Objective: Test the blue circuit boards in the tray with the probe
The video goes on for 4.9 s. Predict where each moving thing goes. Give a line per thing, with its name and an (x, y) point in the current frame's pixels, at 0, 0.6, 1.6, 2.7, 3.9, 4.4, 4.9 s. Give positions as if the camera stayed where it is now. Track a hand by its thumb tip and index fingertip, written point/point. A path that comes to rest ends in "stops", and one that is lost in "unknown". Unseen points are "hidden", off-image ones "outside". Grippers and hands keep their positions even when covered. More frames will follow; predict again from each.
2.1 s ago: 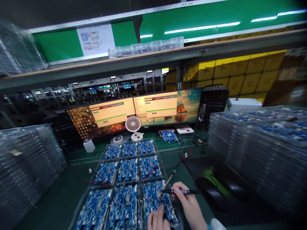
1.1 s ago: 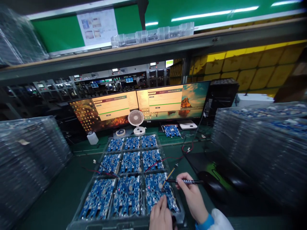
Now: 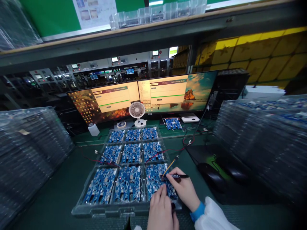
black marker pen: (176, 176) (175, 177) (185, 180) (195, 188) (201, 162) (203, 162) (212, 163)
red and black power lead: (154, 156) (154, 156) (154, 156) (154, 156) (158, 158) (163, 158) (172, 158)
left hand: (172, 212)/(172, 199) (171, 212)/(173, 199) (157, 185)/(160, 185) (183, 201)/(185, 210) (155, 173)/(159, 169) (162, 174)/(164, 171) (170, 171)/(169, 176)
right hand: (167, 173)/(170, 178) (166, 173)/(169, 178) (177, 176)/(179, 181) (189, 196)/(188, 196) (199, 159)/(198, 160) (201, 159)/(200, 160) (204, 158)/(202, 157)

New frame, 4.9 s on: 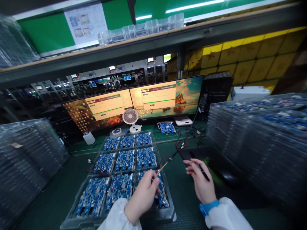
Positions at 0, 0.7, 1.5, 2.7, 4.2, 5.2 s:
black marker pen: (200, 167) (176, 164) (183, 164) (177, 163) (174, 155) (175, 157)
yellow-tipped probe cable: (163, 167) (164, 167) (169, 168) (164, 172) (158, 158) (159, 154)
red and black power lead: (161, 164) (166, 178) (178, 180) (156, 153) (149, 141) (145, 137)
left hand: (158, 178)/(158, 183) (162, 173)/(163, 180) (170, 181)/(167, 181) (154, 178)/(154, 173) (145, 157)/(149, 158) (147, 156)/(149, 155)
right hand: (192, 163)/(191, 161) (169, 167)/(170, 161) (175, 166)/(176, 160) (174, 168)/(169, 168) (179, 161)/(170, 157) (177, 162)/(170, 157)

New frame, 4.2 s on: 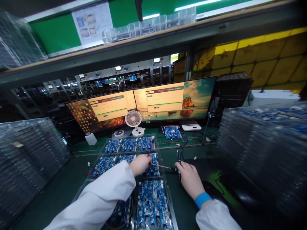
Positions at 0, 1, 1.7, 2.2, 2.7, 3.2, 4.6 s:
black marker pen: (179, 165) (180, 166) (179, 166) (180, 165) (180, 166) (179, 169) (165, 181)
yellow-tipped probe cable: (161, 166) (162, 162) (162, 162) (161, 159) stops
red and black power lead: (152, 147) (148, 141) (148, 141) (138, 137) (143, 120) (143, 139) (145, 140)
left hand: (147, 165)/(151, 166) (149, 163)/(152, 162) (149, 165)/(152, 164) (131, 138)/(134, 140) (135, 127)/(137, 127) (138, 152)/(140, 152) (138, 153)/(141, 150)
right hand: (185, 172)/(174, 166) (182, 173)/(174, 166) (181, 173)/(173, 166) (180, 172)/(174, 166) (178, 172)/(174, 168) (176, 173)/(172, 169) (160, 190)/(159, 180)

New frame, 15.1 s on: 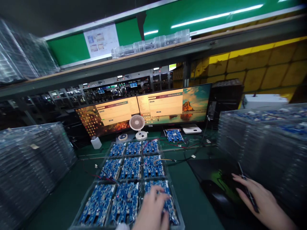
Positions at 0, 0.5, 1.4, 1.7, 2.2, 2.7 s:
black marker pen: (248, 188) (252, 190) stops
left hand: (160, 204)/(165, 191) (147, 164)/(149, 161) (155, 162)/(155, 163) (155, 163)/(155, 164) (155, 165)/(155, 166) (154, 166)/(156, 166)
right hand: (238, 189)/(233, 178) (241, 190)/(236, 179) (244, 191)/(238, 179) (244, 190)/(237, 178) (244, 190)/(237, 179) (242, 188)/(238, 178)

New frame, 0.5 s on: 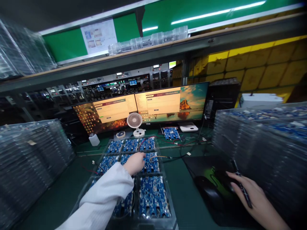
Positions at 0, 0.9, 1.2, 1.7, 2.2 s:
left hand: (143, 160)/(146, 157) (151, 159)/(151, 160) (151, 159)/(151, 160) (151, 161)/(152, 162) (150, 162)/(152, 162)

